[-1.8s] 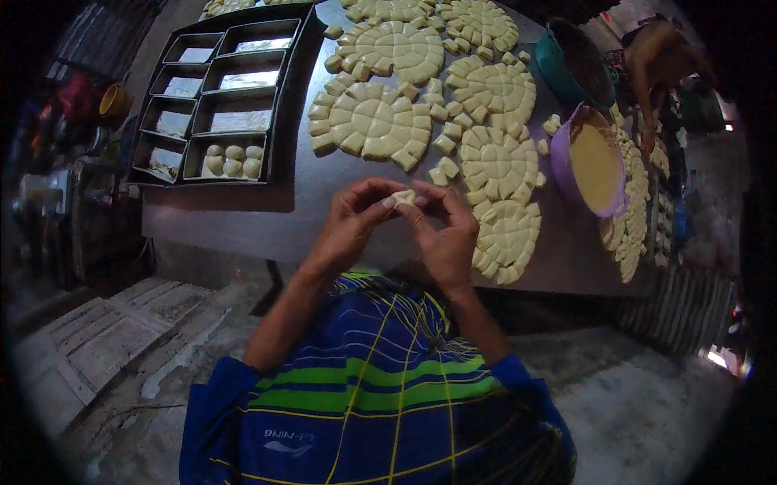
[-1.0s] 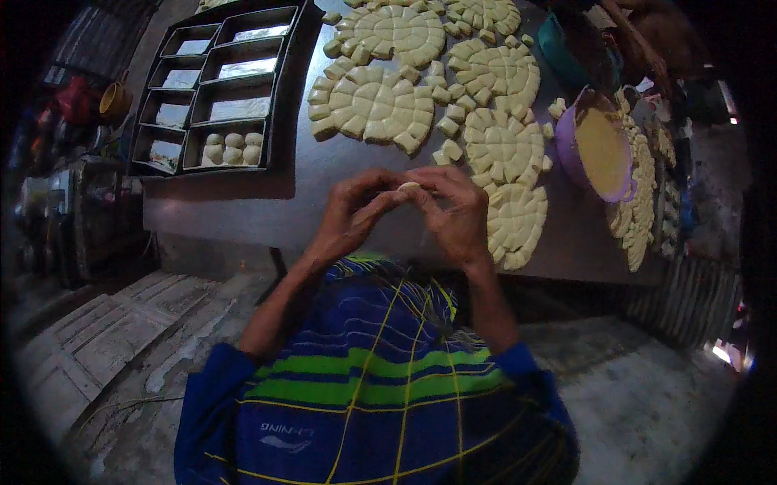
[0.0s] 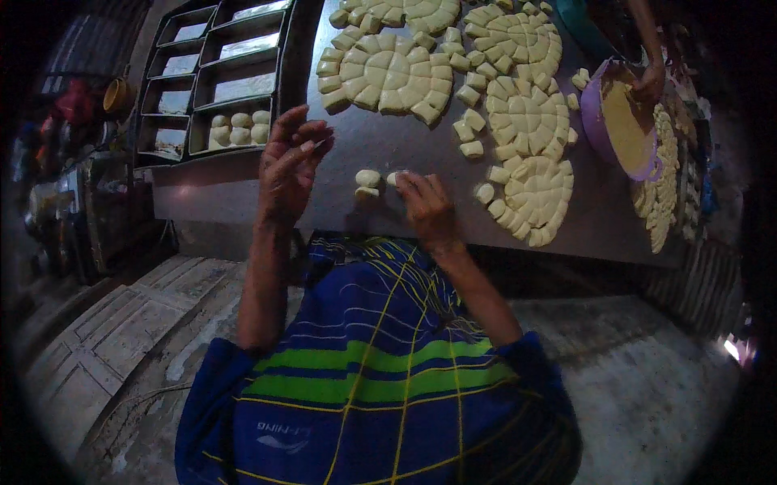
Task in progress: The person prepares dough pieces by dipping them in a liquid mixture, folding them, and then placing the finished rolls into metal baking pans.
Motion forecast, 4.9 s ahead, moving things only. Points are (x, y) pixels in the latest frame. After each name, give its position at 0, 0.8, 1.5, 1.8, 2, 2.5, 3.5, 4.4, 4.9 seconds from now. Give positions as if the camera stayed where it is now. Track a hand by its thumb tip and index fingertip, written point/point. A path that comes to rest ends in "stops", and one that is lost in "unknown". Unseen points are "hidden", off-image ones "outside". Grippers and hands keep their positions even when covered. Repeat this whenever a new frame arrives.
small dough roll: (471, 149) (474, 158) (576, 113) (598, 19) (583, 26) (605, 26) (441, 141) (350, 165) (377, 160)
left hand: (311, 147)/(306, 109) (400, 138)/(394, 115) (532, 163)/(521, 129) (407, 149)/(403, 142) (386, 143)/(379, 136) (408, 129)/(402, 124) (398, 133)/(413, 133) (341, 148)/(361, 148) (372, 168)/(385, 148)
right hand: (408, 195)/(401, 177) (479, 164)/(480, 151) (589, 124)/(579, 98) (601, 30)/(592, 13) (592, 36)/(575, 23) (609, 33)/(594, 16) (464, 163)/(470, 125) (376, 175)/(354, 150) (393, 161)/(400, 142)

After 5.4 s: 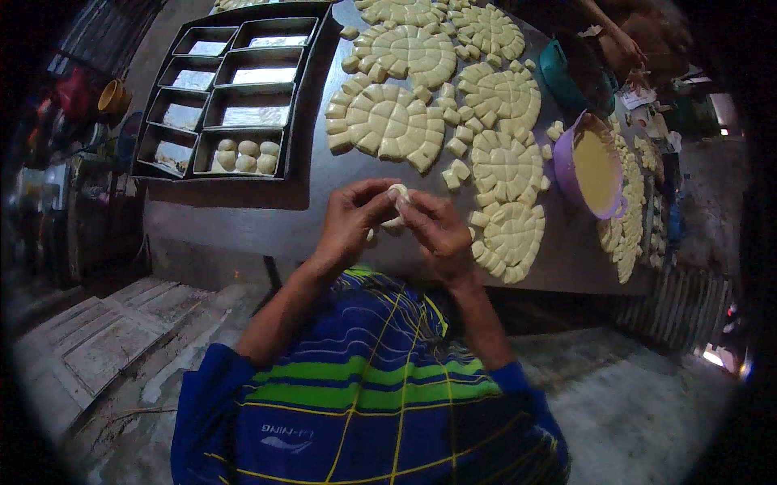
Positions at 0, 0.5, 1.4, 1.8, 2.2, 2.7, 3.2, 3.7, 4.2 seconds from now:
small dough roll: (398, 194) (419, 206) (389, 235) stops
small dough roll: (450, 179) (450, 179) (450, 179) (450, 179) (447, 175) (456, 214) (548, 210) (600, 209) (587, 208)
left hand: (394, 193)/(399, 187) (413, 211)/(415, 206) (377, 216)/(370, 173) (331, 205)/(329, 185) (350, 212)/(350, 196) (451, 201)/(448, 186) (538, 261)/(540, 251) (520, 243)/(518, 233) (469, 224)/(469, 222)
right hand: (413, 222)/(405, 199) (421, 209)/(422, 190) (396, 242)/(396, 227) (390, 251)/(388, 236) (443, 183)/(451, 172) (465, 215)/(457, 205) (504, 262)/(491, 248) (601, 216)/(600, 200) (588, 205)/(580, 199)

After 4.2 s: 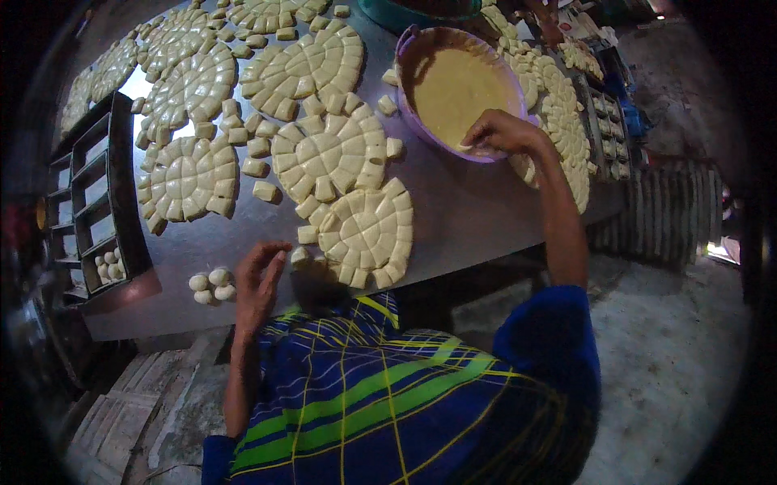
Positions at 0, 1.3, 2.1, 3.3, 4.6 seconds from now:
small dough roll: (478, 149) (181, 272) (167, 310) (185, 284) (237, 271)
left hand: (281, 254)/(287, 249) (209, 257)/(210, 241) (185, 265)/(203, 257) (198, 271)/(206, 256) (154, 281)/(155, 233)
right hand: (480, 145)/(465, 141) (246, 274)/(217, 267) (197, 304)/(170, 289) (221, 281)/(193, 273) (261, 281)/(242, 269)

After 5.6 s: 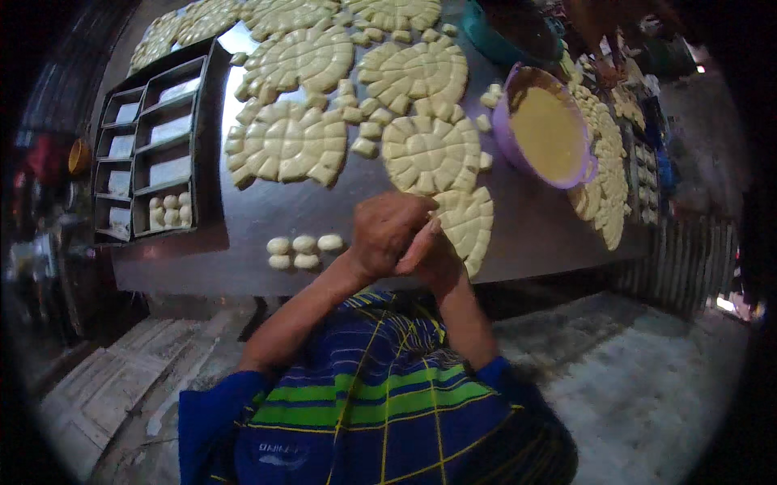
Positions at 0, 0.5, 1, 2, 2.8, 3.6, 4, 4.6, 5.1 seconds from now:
small dough roll: (490, 70) (529, 44) (505, 43) (420, 127) (307, 215) (259, 238) (266, 227) (272, 227) (288, 243)
left hand: (433, 228)/(431, 207) (325, 205)/(327, 195) (271, 230)/(272, 225) (381, 170)/(398, 163) (302, 222)/(302, 214) (249, 223)/(268, 218) (259, 233)/(268, 215) (272, 227)/(283, 216) (285, 241)/(290, 229)
right hand: (396, 253)/(386, 216) (526, 45)/(522, 30) (514, 45)/(496, 45) (436, 147)/(428, 90) (336, 240)/(315, 228) (270, 253)/(251, 230) (277, 233)/(281, 216) (294, 244)/(277, 227) (298, 235)/(303, 230)

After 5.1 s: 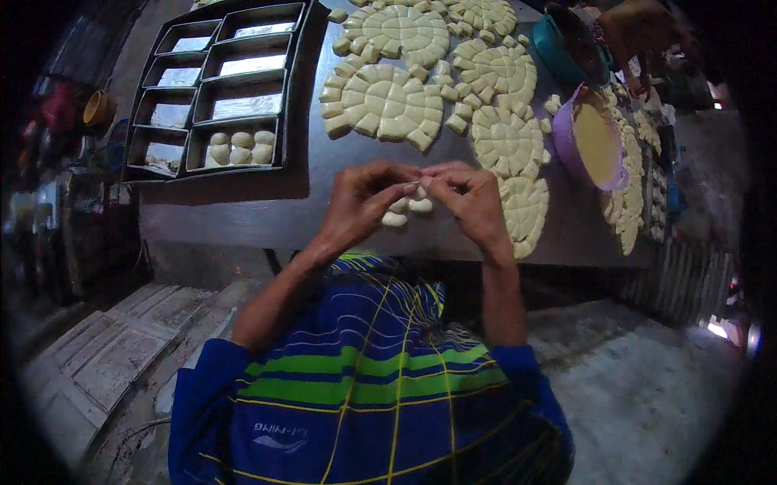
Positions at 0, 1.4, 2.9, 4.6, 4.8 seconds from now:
small dough roll: (398, 204) (390, 210) hidden (265, 94) (265, 94)
small dough roll: (419, 189) (392, 222) (250, 110) (266, 106) (266, 106)
left hand: (413, 187)/(415, 178) (367, 222)/(377, 196) (229, 104)/(236, 88) (238, 99)/(243, 75) (276, 106)/(280, 91)
right hand: (426, 184)/(425, 181) (389, 234)/(389, 200) (249, 110)/(253, 91) (334, 98)/(319, 86) (342, 138)/(333, 129)

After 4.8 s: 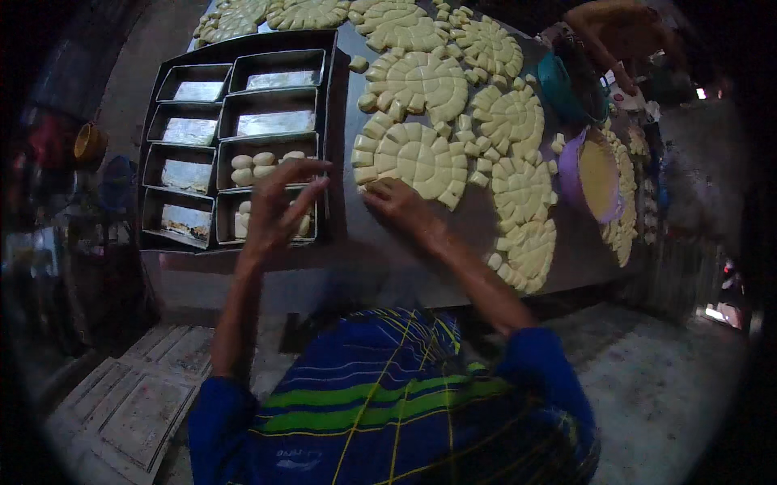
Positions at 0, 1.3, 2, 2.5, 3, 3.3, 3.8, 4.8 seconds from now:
pale dough piece: (367, 189) (581, 230) (581, 205) (569, 224) (517, 240) (496, 235) (482, 260) (474, 244)
left hand: (323, 187)/(325, 168) (494, 277)/(490, 269) (465, 261)/(463, 262) (534, 247)/(535, 248) (497, 232)/(505, 237) (497, 241)/(490, 227) (481, 242)/(480, 239) (470, 239)/(467, 228)
right hand: (376, 202)/(367, 194) (580, 240)/(583, 221) (581, 204)/(575, 197) (578, 237)/(574, 201) (527, 250)/(532, 220) (506, 260)/(503, 248) (504, 263)/(505, 252) (484, 254)/(487, 240)

